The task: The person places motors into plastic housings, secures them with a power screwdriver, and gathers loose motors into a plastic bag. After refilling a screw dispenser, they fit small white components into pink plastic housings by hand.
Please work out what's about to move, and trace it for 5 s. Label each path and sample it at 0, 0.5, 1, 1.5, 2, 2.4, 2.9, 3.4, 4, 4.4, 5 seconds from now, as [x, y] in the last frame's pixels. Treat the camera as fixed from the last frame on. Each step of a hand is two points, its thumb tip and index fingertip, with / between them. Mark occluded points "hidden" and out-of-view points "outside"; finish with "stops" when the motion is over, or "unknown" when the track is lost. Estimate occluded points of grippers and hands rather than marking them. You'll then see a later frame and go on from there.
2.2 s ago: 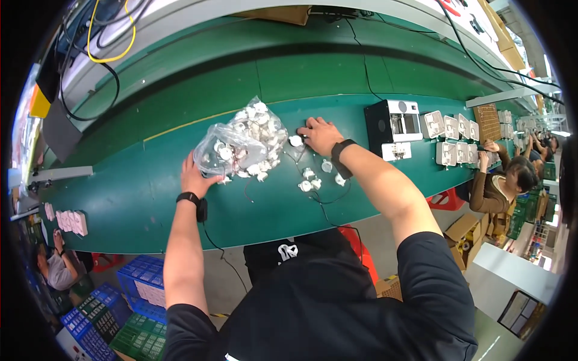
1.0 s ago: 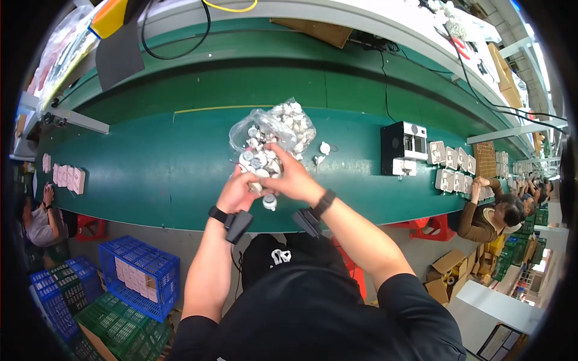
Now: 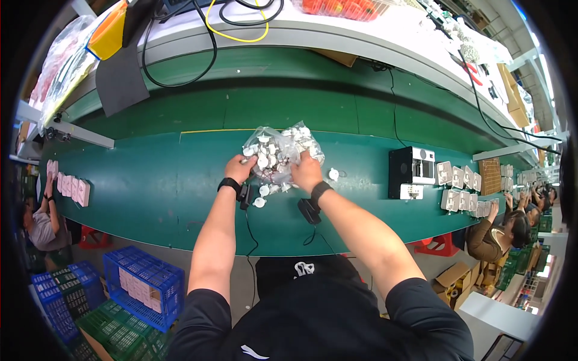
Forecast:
clear plastic bag of motors: [283, 151] [282, 151] [271, 145] [271, 159] [271, 159] [271, 159] [271, 159] [270, 159] [265, 160] [257, 163] [265, 166]
small white motor: [333, 174] [333, 174] [333, 174] [309, 191] [285, 207] hidden hidden hidden hidden hidden hidden
small white motor: hidden [209, 229] [209, 229] [208, 228] [208, 226] [211, 204] [222, 188] [235, 172] hidden hidden hidden
left hand: [257, 158]/[246, 158] [245, 152]/[233, 151] [225, 138]/[226, 142] [229, 179]/[230, 176] [218, 224]/[201, 216] [230, 203]/[222, 195] [264, 191]/[249, 182] [249, 165]/[251, 169] [225, 162]/[224, 165] [223, 169]/[226, 173] [214, 149]/[219, 157]
right hand: [293, 164]/[301, 159] [295, 165]/[298, 162] [314, 134]/[316, 143] [326, 196]/[329, 168] [278, 216]/[275, 205] [241, 175]/[232, 161] [289, 204]/[294, 191] [279, 187]/[282, 190] [271, 192]/[275, 194] [244, 232]/[249, 226] [319, 154]/[325, 151]

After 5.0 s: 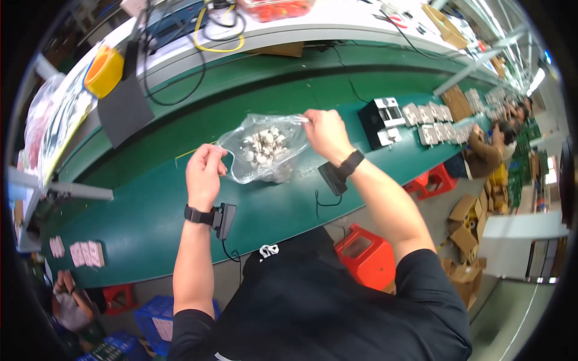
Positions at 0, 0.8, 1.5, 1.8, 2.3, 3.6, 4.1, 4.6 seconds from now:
clear plastic bag of motors: [265, 149] [314, 218] [297, 216] [296, 206] [313, 227] [411, 299] [393, 292] hidden
small white motor: hidden [270, 179] [273, 165] [296, 210] hidden hidden hidden hidden
left hand: [218, 149]/[224, 155] [299, 206]/[302, 213] [268, 217]/[272, 227] [268, 197]/[270, 209] [336, 227]/[328, 235] [338, 307]/[333, 303] [291, 307]/[285, 308] [264, 291]/[263, 295]
right hand: [304, 125]/[307, 123] [349, 211]/[346, 211] [274, 174]/[269, 166] [294, 227]/[302, 204] [327, 240]/[338, 221] [405, 310]/[406, 309] [341, 329]/[338, 332] [405, 287]/[403, 289]

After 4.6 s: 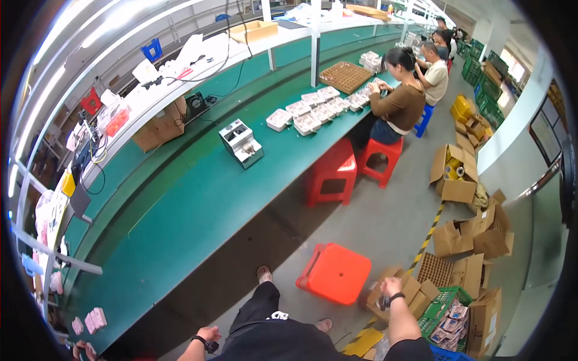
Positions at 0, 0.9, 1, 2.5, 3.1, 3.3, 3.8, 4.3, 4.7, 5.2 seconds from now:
black and silver screw dispenser: [241, 143] [241, 143] [241, 143] [150, 112] [138, 113] [143, 115] [147, 123] [143, 128] [141, 108] [150, 75]
left hand: [217, 325]/[220, 330] [222, 196]/[225, 200] [228, 175]/[230, 180] [131, 122]/[143, 123] [122, 132]/[134, 133] [129, 131]/[140, 134] [134, 143]/[147, 145] [127, 151]/[140, 152] [118, 132]/[129, 131] [125, 84]/[138, 89]
right hand: [386, 280]/[384, 283] [251, 128]/[254, 137] [253, 129]/[253, 141] [165, 94]/[163, 109] [135, 90]/[140, 112] [134, 95]/[144, 114] [143, 98]/[146, 96] [140, 103]/[139, 100] [165, 84]/[163, 84] [172, 79]/[170, 81]

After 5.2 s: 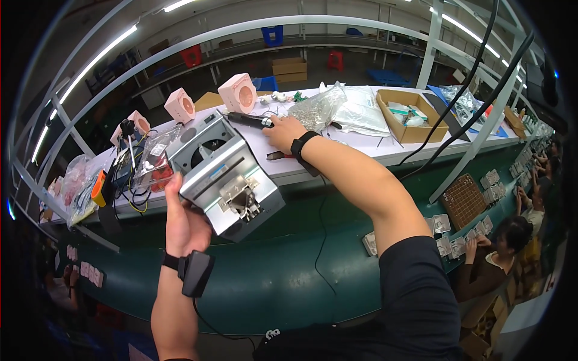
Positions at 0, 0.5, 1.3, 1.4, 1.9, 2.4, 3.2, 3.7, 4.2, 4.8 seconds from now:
black and silver screw dispenser: [224, 176] [246, 137] [236, 101] [236, 107] [246, 111] [241, 106] [245, 113] [240, 121] [245, 116] [244, 113]
black power screwdriver: [250, 120] hidden hidden hidden [308, 91] [340, 95] stops
left hand: [174, 174]/[205, 168] [216, 112]/[232, 121] [203, 74]/[218, 81] [203, 80]/[219, 96] [211, 88]/[218, 101] [207, 82]/[221, 93] [210, 91]/[220, 104] [210, 97]/[214, 113] [248, 147]/[248, 94] [229, 155]/[239, 103]
right hand: [275, 136]/[272, 133] [278, 109]/[273, 123] [274, 125]/[277, 119] [273, 127]/[277, 120] [319, 94]/[328, 86] [353, 99]/[364, 97] [280, 124]/[282, 120] [280, 120]/[281, 114] [291, 157]/[300, 149] [277, 150]/[287, 142]

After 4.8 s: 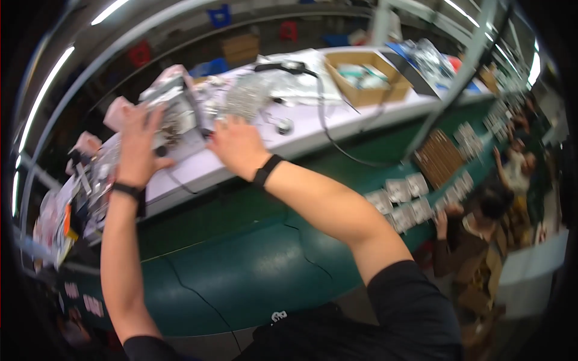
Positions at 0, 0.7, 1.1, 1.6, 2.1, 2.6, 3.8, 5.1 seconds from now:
left hand: [167, 160]/[162, 103] [211, 295]/[208, 287] [206, 317]/[205, 306] [200, 340]/[199, 345] outside outside outside outside
right hand: [215, 141]/[225, 130] [301, 303]/[306, 297] [305, 342]/[313, 338] outside outside outside outside outside

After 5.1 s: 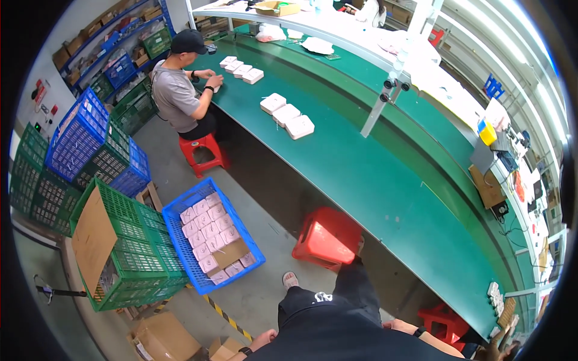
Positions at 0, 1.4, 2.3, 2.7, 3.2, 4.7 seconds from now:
left hand: [280, 340]/[277, 337] [250, 253]/[240, 257] [264, 169]/[257, 170] [262, 157]/[258, 160] [284, 141]/[282, 131] [300, 146]/[300, 136]
right hand: [382, 336]/[381, 334] [374, 231]/[377, 231] [376, 239]/[382, 244] [319, 201]/[327, 208] [308, 142]/[314, 138] [309, 144]/[310, 136]

